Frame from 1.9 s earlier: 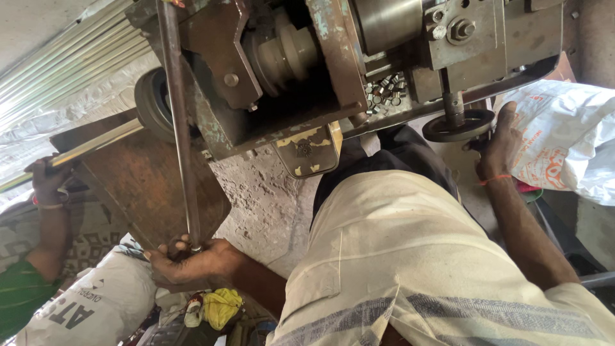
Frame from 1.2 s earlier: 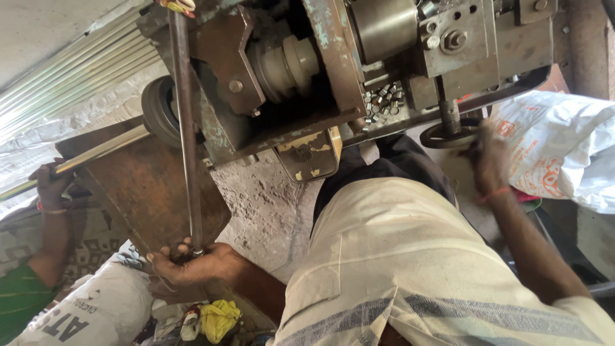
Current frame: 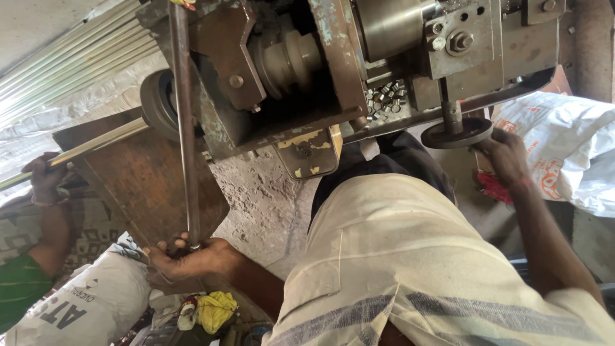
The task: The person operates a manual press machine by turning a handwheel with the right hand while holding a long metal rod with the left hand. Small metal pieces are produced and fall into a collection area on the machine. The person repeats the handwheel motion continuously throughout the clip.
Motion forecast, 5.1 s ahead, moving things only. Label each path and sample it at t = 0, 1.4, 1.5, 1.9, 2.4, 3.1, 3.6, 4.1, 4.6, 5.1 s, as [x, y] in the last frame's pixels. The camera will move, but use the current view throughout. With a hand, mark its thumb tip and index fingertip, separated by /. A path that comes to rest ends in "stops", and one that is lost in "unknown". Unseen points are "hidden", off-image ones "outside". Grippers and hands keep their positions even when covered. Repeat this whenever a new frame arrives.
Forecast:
left hand: [146, 252]/[158, 247] [146, 247]/[159, 245] [150, 247]/[158, 247] [167, 250]/[160, 245] [148, 248]/[162, 246] stops
right hand: [461, 144]/[454, 135] [429, 142]/[434, 144] [458, 137]/[458, 139] [450, 145]/[449, 144] [464, 135]/[457, 130] [518, 117]/[480, 137] [457, 139]/[453, 157] [446, 165]/[439, 169] [435, 158]/[435, 155] [479, 133]/[458, 141]

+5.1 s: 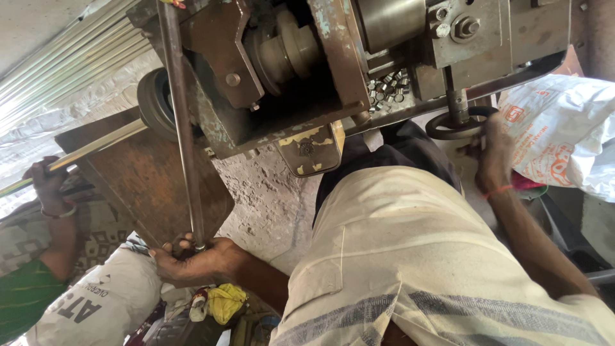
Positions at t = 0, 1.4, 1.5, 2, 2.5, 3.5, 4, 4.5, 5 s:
left hand: [153, 252]/[165, 251] [163, 252]/[167, 249] [163, 258]/[173, 250] [154, 250]/[162, 251] [154, 251]/[164, 250] [153, 251]/[160, 249] [166, 260]/[172, 248] [153, 251]/[162, 251] [152, 250]/[165, 250]
right hand: [487, 121]/[465, 129] [449, 146]/[447, 140] [456, 134]/[459, 126] [473, 124]/[470, 114] [522, 105]/[484, 117] [466, 126]/[465, 127] [454, 126]/[454, 122] [451, 138]/[452, 128] [525, 102]/[483, 116]

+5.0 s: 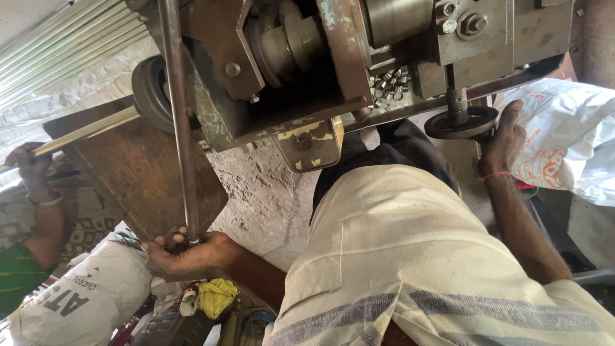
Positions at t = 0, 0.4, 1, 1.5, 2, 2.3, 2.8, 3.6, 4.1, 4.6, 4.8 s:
right hand: [521, 103]/[479, 116] [523, 98]/[489, 127] [476, 135]/[466, 142] [438, 136]/[444, 137] [435, 135]/[432, 143] [522, 105]/[485, 122] [519, 107]/[489, 132] [444, 132]/[444, 128] [458, 134]/[461, 129] [516, 107]/[480, 118] [524, 102]/[493, 126]

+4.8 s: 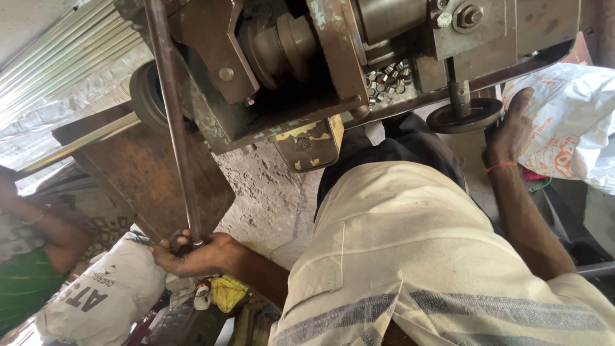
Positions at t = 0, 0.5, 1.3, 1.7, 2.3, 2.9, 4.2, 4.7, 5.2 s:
right hand: [532, 94]/[500, 119] [457, 121]/[443, 137] [455, 125]/[454, 120] [461, 120]/[466, 112] [528, 93]/[488, 109] [437, 124]/[439, 123] [454, 122]/[445, 137] [525, 90]/[491, 117] [426, 129]/[432, 131]

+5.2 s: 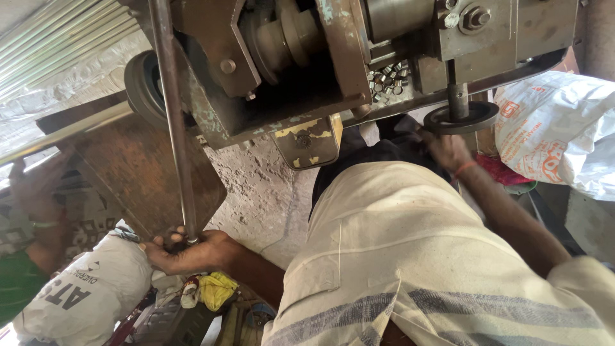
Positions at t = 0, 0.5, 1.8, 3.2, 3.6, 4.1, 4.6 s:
right hand: [423, 130]/[429, 132] [449, 132]/[446, 128] [524, 100]/[484, 122] [426, 140]/[431, 132] [432, 139]/[433, 143] [522, 99]/[485, 115] [461, 120]/[452, 130]

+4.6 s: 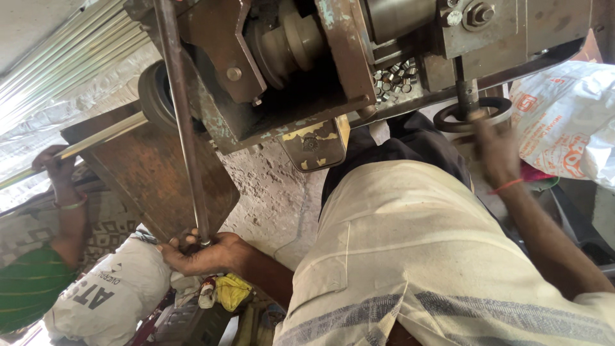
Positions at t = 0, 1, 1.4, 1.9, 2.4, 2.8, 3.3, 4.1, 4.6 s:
right hand: [473, 118]/[464, 128] [448, 146]/[440, 141] [447, 131]/[442, 140] [538, 96]/[495, 109] [446, 126]/[443, 129] [467, 141]/[459, 146] [444, 138]/[442, 137] [536, 95]/[494, 108] [487, 114]/[473, 135]

